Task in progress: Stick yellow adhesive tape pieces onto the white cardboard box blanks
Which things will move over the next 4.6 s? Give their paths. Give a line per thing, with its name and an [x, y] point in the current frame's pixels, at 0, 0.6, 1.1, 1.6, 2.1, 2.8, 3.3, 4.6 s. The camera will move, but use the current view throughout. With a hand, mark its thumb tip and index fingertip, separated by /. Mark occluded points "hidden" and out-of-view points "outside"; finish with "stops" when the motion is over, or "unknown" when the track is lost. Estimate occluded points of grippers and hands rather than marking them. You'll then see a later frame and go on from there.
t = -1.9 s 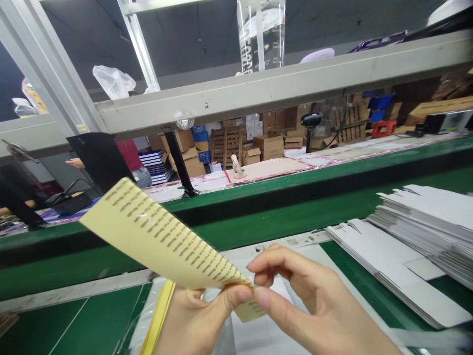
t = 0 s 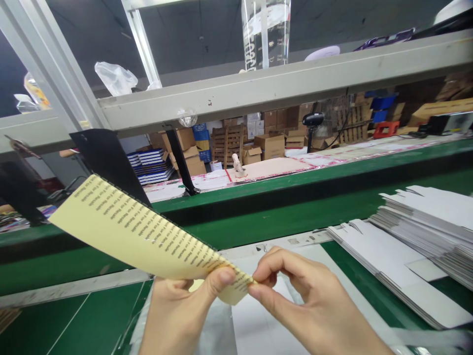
yellow strip of printed stickers: [154, 242] [154, 242] [221, 255] [253, 298] [250, 313] [232, 318] outside [242, 351]
left hand: [233, 266]/[228, 269] [227, 259]/[224, 266] [260, 296]/[261, 290] [240, 277]/[247, 258] [253, 276]/[251, 299] [235, 265]/[241, 268] [251, 344]/[240, 335] [261, 335]/[253, 331]
right hand: [255, 282]/[258, 287] [254, 283]/[260, 291] [264, 284]/[260, 244] [253, 282]/[255, 290] [265, 255]/[270, 268] [279, 240]/[287, 255] [274, 279]/[282, 293] [275, 283]/[283, 295]

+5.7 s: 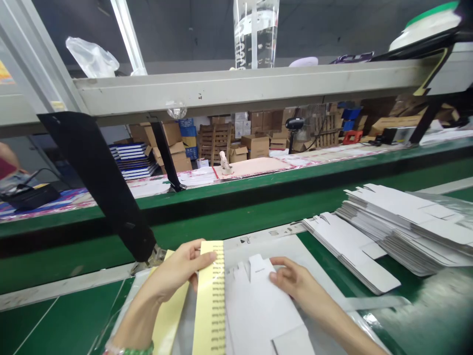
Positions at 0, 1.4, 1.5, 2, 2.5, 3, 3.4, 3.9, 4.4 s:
yellow strip of printed stickers: [210, 304] [240, 313] [242, 313] [245, 312] [246, 312] stops
white cardboard box blank: [262, 311] [314, 292] stops
left hand: [219, 253]/[218, 261] [233, 275]/[232, 273] [234, 277]/[234, 275] stops
right hand: [272, 272]/[269, 266] [261, 255]/[266, 268] [261, 258]/[267, 273] [258, 268]/[266, 281] [258, 269]/[267, 280] [259, 269]/[267, 280] [258, 271]/[268, 281] [259, 271]/[266, 281] [261, 267]/[264, 262]

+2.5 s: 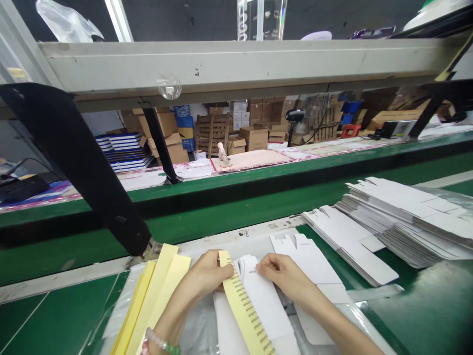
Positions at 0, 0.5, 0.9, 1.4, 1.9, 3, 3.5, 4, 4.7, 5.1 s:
yellow strip of printed stickers: [245, 308] [246, 309] [246, 308] [247, 310] [247, 310] [236, 310] [240, 317] [230, 315] stops
white cardboard box blank: [265, 309] [265, 309] [265, 309] [265, 309] [265, 309] [319, 289] [319, 283] stops
left hand: [234, 273]/[231, 271] [235, 272]/[232, 271] [234, 273]/[230, 271] [235, 273]/[231, 271] [234, 273]/[232, 272] [242, 275]/[238, 273] [249, 281]/[243, 285] [226, 285]/[224, 285] stops
right hand: [257, 264]/[267, 274] [259, 264]/[267, 274] [258, 265]/[267, 275] [258, 265]/[266, 275] [260, 261]/[264, 256] [320, 241]/[318, 236] [253, 266]/[255, 274] [256, 253]/[262, 267] [255, 262]/[261, 276] [255, 263]/[264, 277]

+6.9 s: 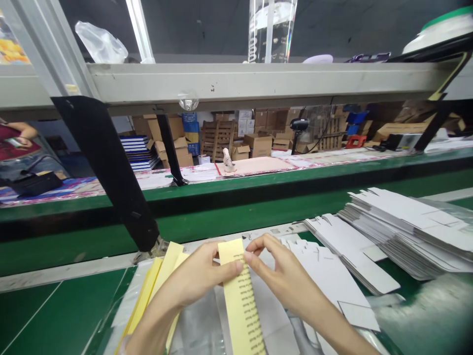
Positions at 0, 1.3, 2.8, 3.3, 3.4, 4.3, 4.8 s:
yellow strip of printed stickers: [241, 301] [236, 306] [232, 306] [245, 310] [246, 309] [237, 310] [234, 313]
white cardboard box blank: [272, 318] [272, 318] [273, 308] [330, 284] stops
left hand: [246, 262]/[248, 268] [236, 282]/[233, 280] [235, 280]/[234, 278] [248, 284]/[247, 282] [248, 284]/[248, 281] [235, 283]/[234, 284] [233, 290]/[233, 287]
right hand: [249, 255]/[249, 257] [254, 263]/[262, 275] [278, 268]/[273, 266] [266, 263]/[263, 266] [251, 264]/[252, 269] [251, 251]/[252, 259] [252, 262]/[259, 274]

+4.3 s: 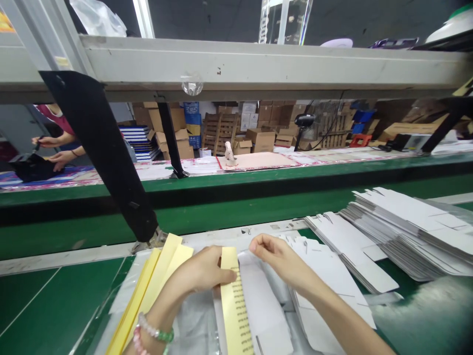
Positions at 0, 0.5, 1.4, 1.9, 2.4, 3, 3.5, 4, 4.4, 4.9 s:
yellow strip of printed stickers: [235, 305] [231, 307] [231, 308] [232, 308] [219, 301] [236, 302] [242, 300] [238, 304] stops
white cardboard box blank: [262, 309] [262, 309] [262, 309] [261, 304] [273, 298] [331, 284] stops
left hand: [233, 278]/[232, 278] [231, 284]/[231, 282] [230, 284]/[230, 284] [230, 282]/[230, 281] [224, 269]/[223, 267] [243, 269]/[240, 271] [239, 275]/[245, 264] [232, 282]/[235, 273] [236, 287]/[237, 277] [236, 287]/[235, 277]
right hand: [251, 247]/[251, 255] [252, 257]/[257, 269] [252, 259]/[257, 272] [248, 265]/[253, 262] [274, 250]/[271, 250] [259, 258]/[257, 262] [242, 255]/[246, 260] [258, 261]/[265, 274] [254, 261]/[262, 273] [256, 263]/[260, 276]

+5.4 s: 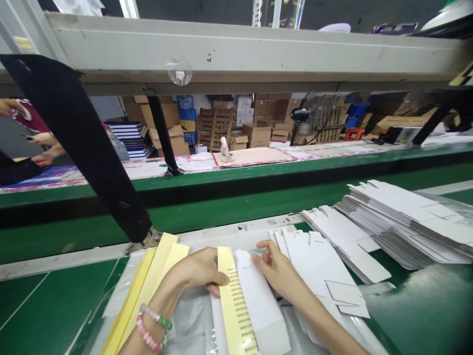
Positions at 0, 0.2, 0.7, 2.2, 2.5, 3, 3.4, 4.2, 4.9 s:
yellow strip of printed stickers: [236, 304] [237, 305] [223, 299] [233, 302] [233, 303] [234, 305] [234, 304] [224, 296] [230, 293]
white cardboard box blank: [260, 305] [261, 303] [265, 293] [316, 278] [316, 278] [316, 278] [316, 278] hidden hidden
white cardboard box blank: hidden hidden hidden [257, 305] [257, 305] [257, 305] [257, 305] [295, 285] [323, 276]
left hand: [232, 284]/[231, 275] [232, 282]/[231, 272] [220, 272]/[223, 263] [227, 278]/[228, 272] [225, 278]/[227, 270] [227, 278]/[228, 272] [228, 279]/[227, 272] [221, 272]/[225, 266] [227, 270]/[231, 260]
right hand: [252, 257]/[255, 250] [248, 261]/[254, 260] [279, 241]/[277, 242] [248, 256]/[255, 267] [247, 258]/[254, 268] [249, 260]/[253, 268] [246, 259]/[249, 258] [303, 229]/[299, 230] [238, 255]/[237, 260]

